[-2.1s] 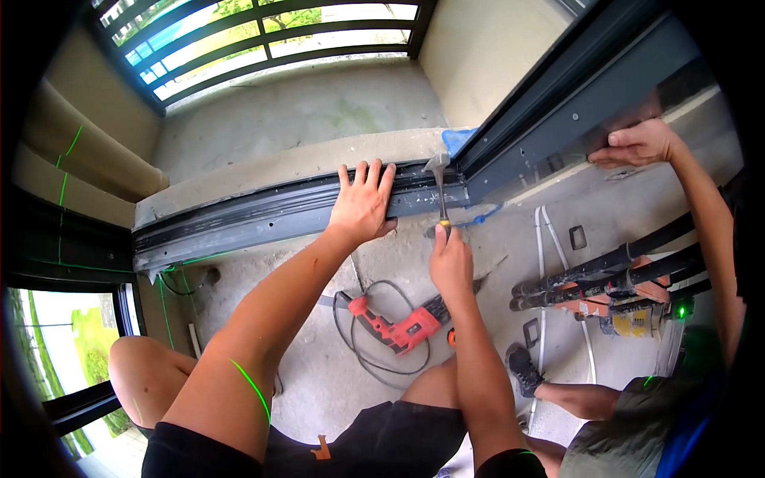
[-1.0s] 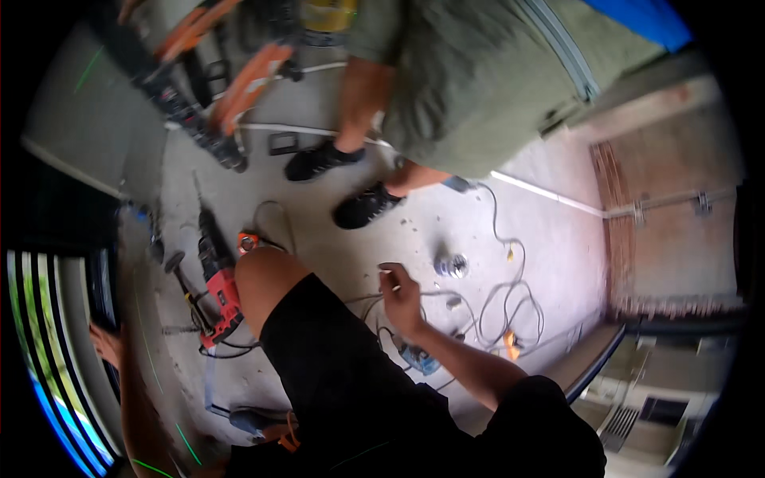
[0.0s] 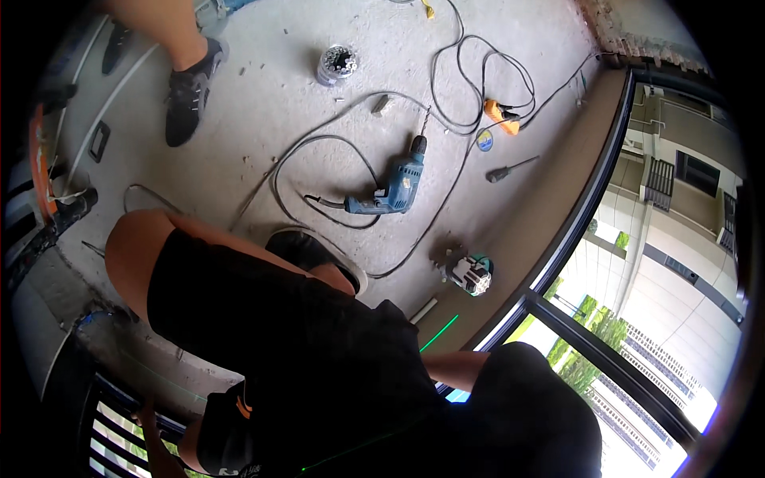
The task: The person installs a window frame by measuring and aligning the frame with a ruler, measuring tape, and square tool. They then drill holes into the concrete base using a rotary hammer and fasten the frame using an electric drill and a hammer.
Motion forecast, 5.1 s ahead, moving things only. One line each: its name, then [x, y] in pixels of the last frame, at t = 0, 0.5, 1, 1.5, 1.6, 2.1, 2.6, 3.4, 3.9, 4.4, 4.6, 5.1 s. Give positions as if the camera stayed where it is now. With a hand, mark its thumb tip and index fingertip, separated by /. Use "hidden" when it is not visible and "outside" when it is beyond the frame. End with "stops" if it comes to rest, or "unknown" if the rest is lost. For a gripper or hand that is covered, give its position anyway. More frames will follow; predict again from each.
red and black cordless driver: hidden outside outside outside outside outside outside outside [72, 313] [82, 332] [84, 341] [88, 359]
left hand: [149, 394]/[133, 412] [160, 390]/[138, 405] [162, 384]/[140, 403] [154, 380]/[139, 408] [154, 382]/[139, 413] [155, 386]/[150, 415] [153, 386]/[142, 409] stops
right hand: [384, 347]/[392, 342] [378, 272]/[385, 270] outside [332, 31]/[342, 18] [308, 36]/[305, 13] [285, 1]/outside [265, 0]/outside [90, 89]/[78, 87] [100, 393]/[93, 388] [105, 380]/[99, 378] stops

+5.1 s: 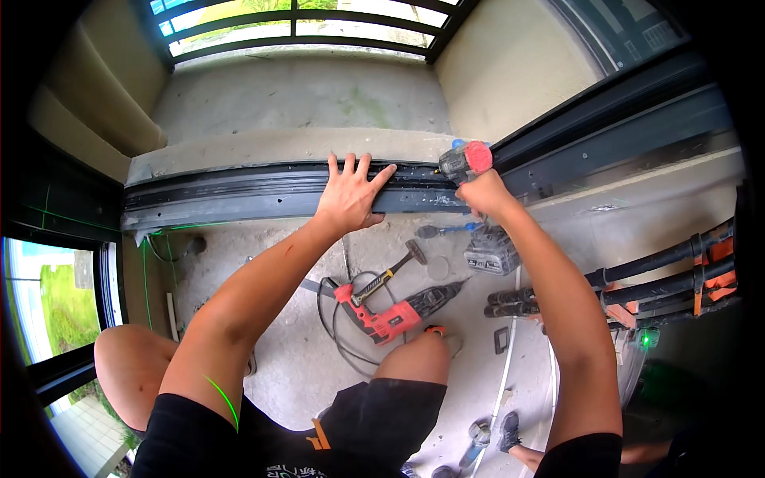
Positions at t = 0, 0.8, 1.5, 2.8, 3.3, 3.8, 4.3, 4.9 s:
red and black cordless driver: [478, 195] [479, 195] [465, 386] [501, 426] stops
orange tape measure: [436, 331] [436, 331] [436, 331] [452, 327] [622, 272] [639, 185] [642, 165] [639, 169]
left hand: [378, 215]/[393, 165] [377, 214]/[392, 164] [371, 207]/[390, 161] [461, 326]/[455, 318] [451, 261]/[457, 248] [385, 222]/[397, 168] [386, 223]/[404, 171] unknown
right hand: [460, 189]/[465, 193] [459, 187]/[463, 194] [458, 379]/[467, 372] [438, 334]/[475, 298] [625, 276]/[629, 278] [640, 201]/[637, 195] [641, 176]/[644, 175] [642, 180]/[644, 176]

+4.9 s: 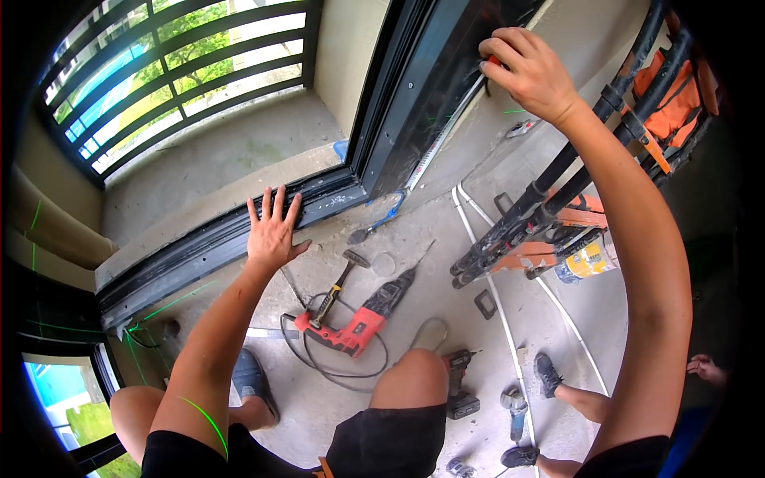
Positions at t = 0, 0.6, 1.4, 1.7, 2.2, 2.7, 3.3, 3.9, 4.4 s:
orange tape measure: [494, 63] [497, 58] [504, 60] stops
air wedge pump bulb with blue hose: [359, 237] [359, 237] [359, 237] [359, 237] [383, 270] [370, 272] [363, 286] [376, 285] [377, 283]

